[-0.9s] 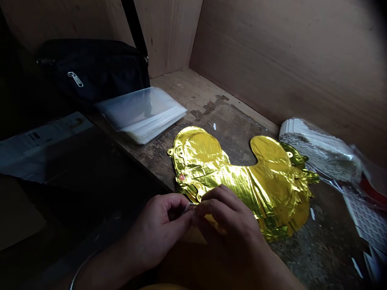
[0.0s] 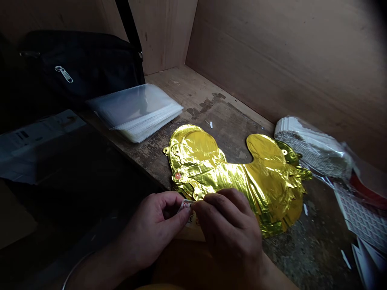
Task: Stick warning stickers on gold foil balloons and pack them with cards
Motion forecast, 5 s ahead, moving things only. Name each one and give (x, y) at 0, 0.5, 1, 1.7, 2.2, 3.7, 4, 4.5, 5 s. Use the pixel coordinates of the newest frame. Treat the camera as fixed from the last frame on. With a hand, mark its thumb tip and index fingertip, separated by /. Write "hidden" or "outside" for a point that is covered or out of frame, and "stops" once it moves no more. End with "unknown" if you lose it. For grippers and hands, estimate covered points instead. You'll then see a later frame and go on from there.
warning sticker sheet: (192, 226) (194, 226) (192, 226) (192, 225) (196, 224) (205, 229) (211, 232) (196, 225) (192, 220)
small warning sticker: hidden hidden hidden hidden hidden (202, 206) (204, 185) (191, 171) (187, 169)
left hand: (193, 208)/(187, 221) (193, 207)/(189, 220) (193, 207)/(188, 221) (191, 203)/(190, 217) (184, 197)/(188, 187) (193, 214)/(198, 206) (186, 217)/(190, 202) (173, 196)/(180, 201) (169, 196)/(179, 201)
right hand: (200, 207)/(196, 213) (201, 203)/(197, 197) (201, 206)/(196, 214) (201, 208)/(198, 215) (210, 204)/(215, 210) (211, 214)/(211, 219) (208, 184)/(209, 190) (191, 168)/(195, 177) (188, 169)/(191, 174)

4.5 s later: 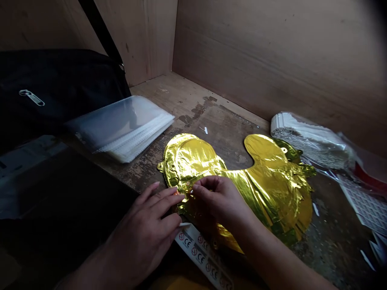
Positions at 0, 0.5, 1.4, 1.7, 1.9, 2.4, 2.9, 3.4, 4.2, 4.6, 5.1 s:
warning sticker sheet: (203, 256) (198, 250) (197, 248) (197, 247) (197, 248) (197, 247) (198, 248) (194, 251) (204, 262) (204, 264) (212, 264)
left hand: (173, 222)/(182, 226) (169, 222)/(180, 225) (175, 219)/(180, 226) (175, 219)/(181, 225) (175, 219)/(181, 225) (175, 219)/(180, 225) (175, 218)/(181, 223) (163, 224)/(168, 227) (164, 231)/(170, 236) (169, 235)/(177, 239) (171, 230)/(179, 238)
right hand: (190, 184)/(195, 194) (186, 186)/(190, 192) (189, 190)/(191, 197) (189, 188)/(193, 197) (189, 186)/(194, 196) (189, 189)/(193, 198) (191, 186)/(202, 186) (193, 211)/(193, 207) (184, 206)/(186, 199) (186, 191)/(182, 200) (183, 177)/(197, 189)

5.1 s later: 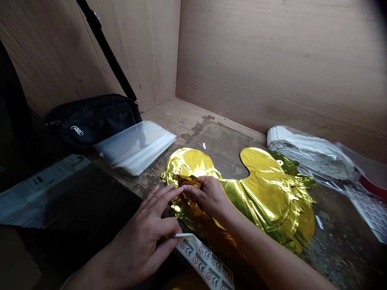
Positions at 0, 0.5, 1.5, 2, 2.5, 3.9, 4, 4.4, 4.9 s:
warning sticker sheet: (204, 263) (203, 257) (197, 259) (199, 257) (196, 251) (215, 271) (212, 270) (203, 272) (191, 278)
gold foil balloon: (237, 199) (239, 200) (235, 220) (219, 206) (268, 189) stops
left hand: (171, 231)/(177, 239) (176, 222)/(175, 226) (177, 227)/(176, 230) (176, 230)/(183, 231) (177, 224)/(181, 225) (199, 263)/(198, 262) (200, 260)/(196, 261) (196, 257)/(191, 262) (196, 256)/(192, 260)
right hand: (182, 187)/(195, 198) (187, 187)/(196, 196) (194, 189)/(199, 183) (222, 190)/(217, 194) (298, 184)/(299, 186) (231, 262)/(234, 266) (229, 263)/(233, 264) (231, 238)/(229, 231) (207, 244)/(203, 251)

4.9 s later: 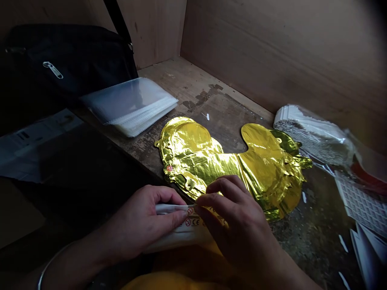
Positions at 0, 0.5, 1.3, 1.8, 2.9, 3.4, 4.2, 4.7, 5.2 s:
warning sticker sheet: (184, 228) (177, 229) (190, 211) (181, 202) (180, 203) (178, 205) (181, 211) (183, 212) (177, 204)
gold foil balloon: (219, 167) (219, 167) (219, 167) (219, 167) (219, 167) (219, 167) (219, 167) (226, 169) (232, 164)
small warning sticker: (193, 210) (191, 208) (193, 159) (179, 161) (177, 164) (178, 164) hidden hidden hidden
left hand: (191, 212)/(186, 215) (191, 207)/(185, 213) (175, 198)/(178, 203) (171, 192)/(172, 199) (170, 191)/(171, 199) (167, 193)/(167, 197) (160, 195)/(165, 200) (161, 198)/(166, 202) (167, 191)/(165, 199)
right hand: (203, 203)/(198, 208) (202, 210)/(195, 217) (197, 156)/(200, 162) (181, 158)/(185, 166) (181, 163)/(182, 169) (186, 173)/(179, 164) (172, 179)/(174, 177) (179, 168)/(175, 172) (185, 148)/(195, 161)

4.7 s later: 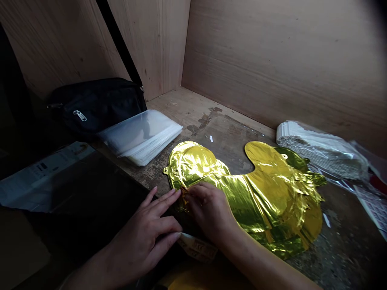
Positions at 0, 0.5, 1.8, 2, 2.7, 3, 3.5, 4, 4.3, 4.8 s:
warning sticker sheet: (197, 247) (190, 238) (203, 243) (207, 253) (206, 262) (204, 266) (192, 275) (189, 276) (187, 277) (183, 276)
gold foil balloon: (237, 196) (242, 191) (275, 194) (277, 185) stops
left hand: (173, 232)/(178, 235) (179, 223)/(176, 231) (188, 225)/(186, 236) (187, 226)/(185, 236) (198, 250)/(198, 253) (201, 249)/(198, 262) (207, 250)/(198, 261) (205, 245)/(196, 257) (207, 251)/(197, 257) (206, 249)/(196, 255)
right hand: (188, 195)/(185, 200) (194, 177)/(205, 188) (306, 190)/(306, 185) (256, 220)/(249, 206) (214, 256)/(220, 262) (217, 258)/(218, 262) (217, 241)/(211, 239) (217, 249)/(209, 252) (215, 241)/(208, 235) (217, 245)/(207, 245)

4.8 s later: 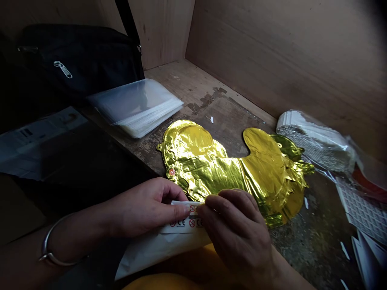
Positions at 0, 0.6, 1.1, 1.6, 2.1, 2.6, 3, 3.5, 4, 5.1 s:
warning sticker sheet: (174, 235) (188, 207) (181, 202) (180, 202) (180, 201) (180, 201) (179, 198) (178, 206) (172, 202) (181, 203)
gold foil balloon: (222, 174) (222, 174) (222, 174) (222, 174) (222, 174) (222, 174) (222, 174) (222, 174) (231, 174) (236, 169)
small warning sticker: (195, 209) (206, 168) (182, 164) (179, 165) (180, 166) (181, 166) (182, 164) hidden hidden hidden
left hand: (199, 215)/(187, 220) (170, 197)/(175, 205) (171, 195)/(171, 200) (170, 193)/(171, 199) (170, 193)/(168, 200) (172, 193)/(172, 198) (162, 192)/(165, 198) (160, 195)/(165, 201) (151, 196)/(155, 203) (176, 200)/(176, 201)
right hand: (209, 212)/(200, 212) (210, 167)/(211, 173) (185, 160)/(188, 171) (182, 161)/(184, 172) (183, 164)/(183, 173) (191, 168)/(190, 166) (191, 171)/(191, 158) (174, 186)/(178, 176) (168, 184)/(177, 176) (184, 173)/(186, 157)

